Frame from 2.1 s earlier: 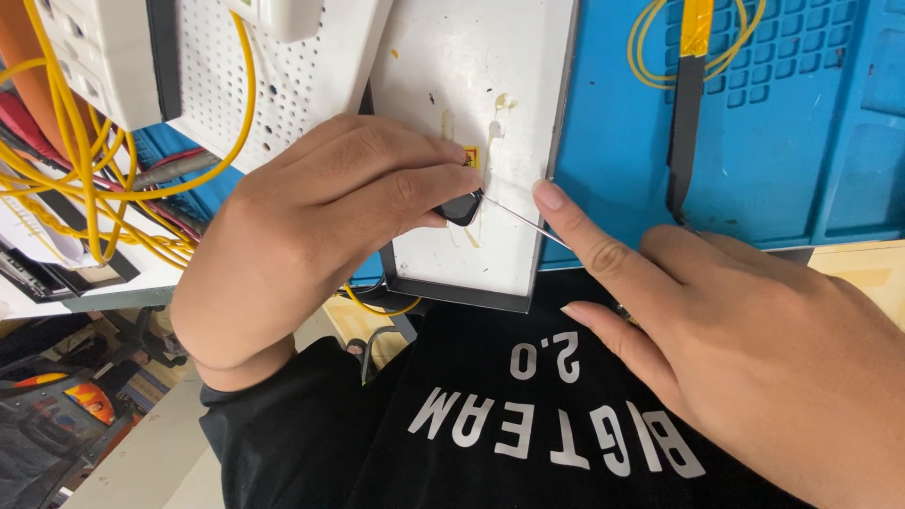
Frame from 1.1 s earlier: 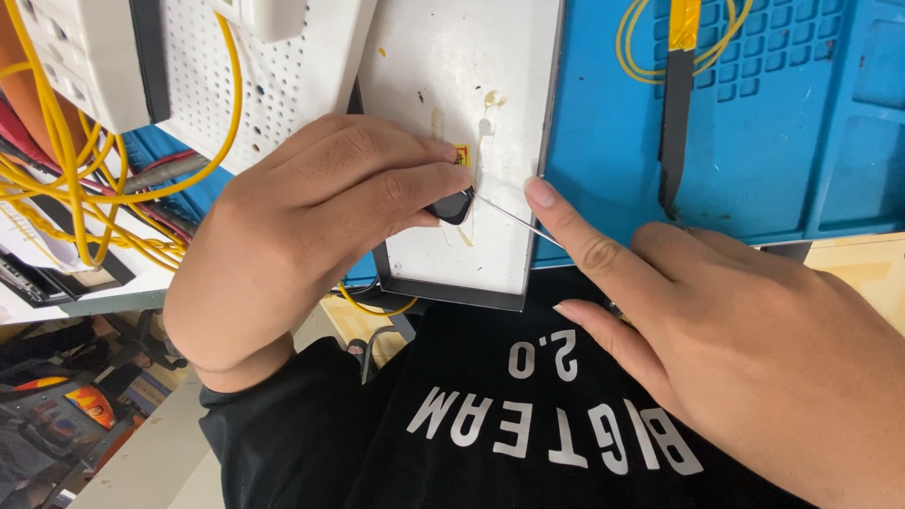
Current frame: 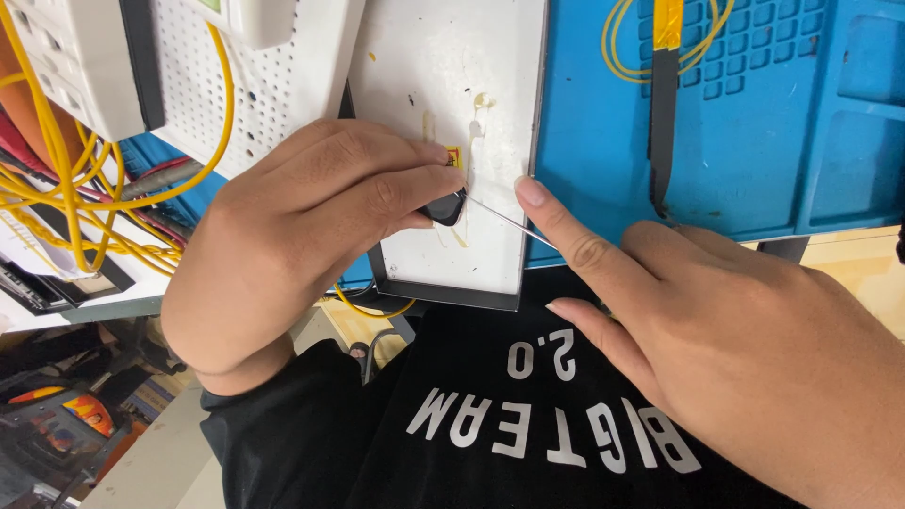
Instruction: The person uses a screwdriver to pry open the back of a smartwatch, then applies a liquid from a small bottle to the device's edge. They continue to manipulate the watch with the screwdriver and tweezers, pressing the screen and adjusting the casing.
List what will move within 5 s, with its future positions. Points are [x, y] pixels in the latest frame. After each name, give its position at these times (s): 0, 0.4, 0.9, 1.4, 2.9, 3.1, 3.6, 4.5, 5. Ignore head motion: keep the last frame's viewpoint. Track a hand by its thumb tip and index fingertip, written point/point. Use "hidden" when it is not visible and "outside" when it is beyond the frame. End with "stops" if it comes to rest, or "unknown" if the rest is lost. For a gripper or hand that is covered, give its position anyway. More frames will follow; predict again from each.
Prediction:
smartwatch with black screen: [444, 204] [444, 204] [444, 203] [444, 205] [447, 205] [448, 205] [448, 205] [371, 375] outside
black and yellow bottle with needle spout: [532, 233] [529, 236] [529, 238] [528, 243] [528, 246] [528, 245] [528, 241] [677, 426] outside
left hand: [418, 209]/[454, 176] [415, 214]/[454, 176] [415, 217]/[451, 177] [419, 217]/[450, 178] [427, 220]/[454, 176] [426, 219]/[455, 175] [422, 217]/[454, 176] [393, 400]/[368, 343] outside
right hand: [576, 331]/[529, 192] [576, 331]/[529, 194] [575, 326]/[529, 194] [572, 326]/[530, 194] [574, 327]/[529, 195] [577, 328]/[531, 194] [569, 322]/[528, 194] [562, 438]/[566, 370] outside/[443, 453]

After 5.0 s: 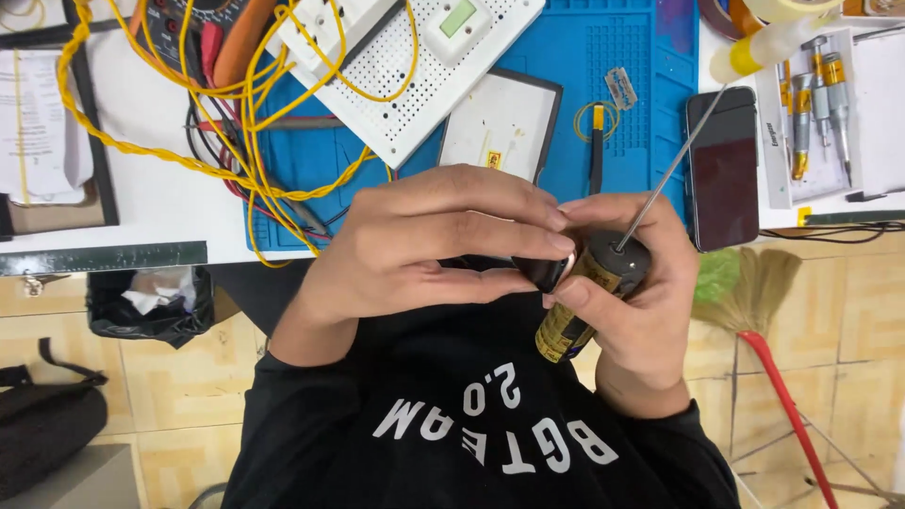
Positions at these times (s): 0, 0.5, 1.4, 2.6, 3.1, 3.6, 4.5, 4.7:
smartwatch with black screen: [546, 266] [429, 281] [407, 297] [423, 270] [460, 235] [493, 212] [493, 253] [491, 262]
black and yellow bottle with needle spout: [591, 294] [437, 316] [349, 336] [407, 303] hidden hidden hidden hidden
left hand: [537, 284]/[554, 245] [435, 315]/[433, 262] [420, 317]/[416, 286] [439, 285]/[435, 242] [472, 255]/[458, 196] [499, 232]/[492, 181] [507, 271]/[488, 219] [508, 280]/[492, 229]
right hand: [557, 279]/[571, 214] [480, 286]/[504, 214] [474, 309]/[513, 228] [476, 270]/[483, 200] unknown

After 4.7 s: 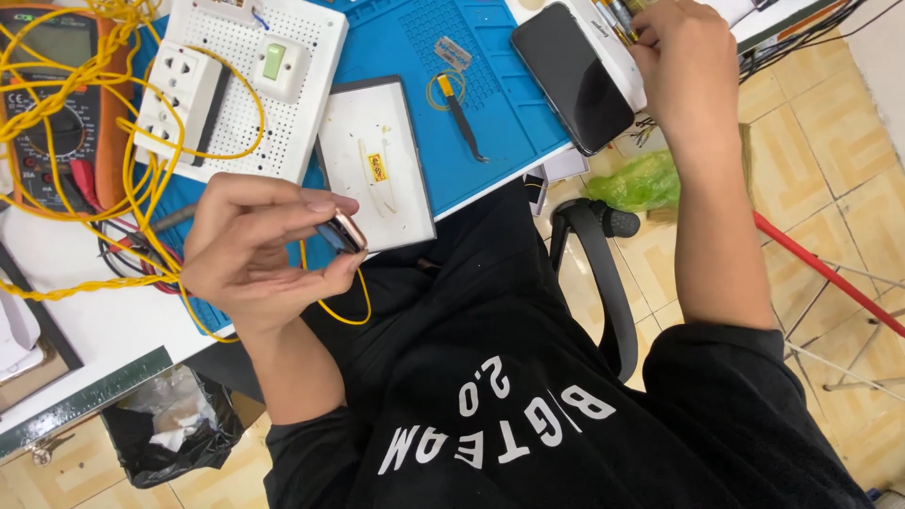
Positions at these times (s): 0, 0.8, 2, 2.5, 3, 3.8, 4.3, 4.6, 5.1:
smartwatch with black screen: [344, 232] [302, 287] [302, 307] [301, 302] [304, 302] [309, 301] [308, 303] stops
black tweezers with yellow end: [461, 119] [518, 124] [486, 257] [472, 262] [473, 263] [482, 257] [478, 258] [476, 256] [473, 252]
left hand: [373, 242]/[324, 203] [333, 299]/[287, 265] [331, 326]/[295, 284] [329, 325]/[295, 278] stops
right hand: [644, 47]/[639, 31] [491, 148]/[483, 143] [465, 283]/[459, 252] [445, 288]/[443, 259] [444, 285]/[443, 260] [463, 281]/[452, 252] [451, 285]/[446, 254] [449, 285]/[444, 254] [443, 277]/[440, 252]

